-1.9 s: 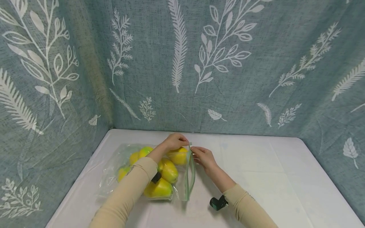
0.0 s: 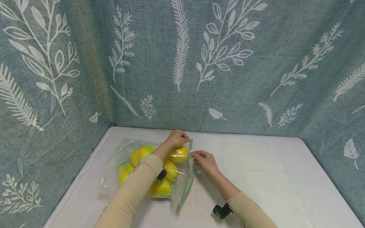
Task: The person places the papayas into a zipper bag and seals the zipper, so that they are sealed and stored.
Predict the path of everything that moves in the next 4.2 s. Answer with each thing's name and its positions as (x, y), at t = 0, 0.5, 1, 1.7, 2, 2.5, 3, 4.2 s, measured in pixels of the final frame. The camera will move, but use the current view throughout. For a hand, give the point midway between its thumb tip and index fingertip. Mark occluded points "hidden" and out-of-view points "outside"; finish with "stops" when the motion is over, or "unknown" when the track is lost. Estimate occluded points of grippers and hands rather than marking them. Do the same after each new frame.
left hand: (182, 139) (180, 138) (180, 137) (178, 136) (177, 135) stops
right hand: (184, 152) (183, 156) (183, 160) (182, 170) (182, 174) (182, 180) (182, 189) (185, 196)

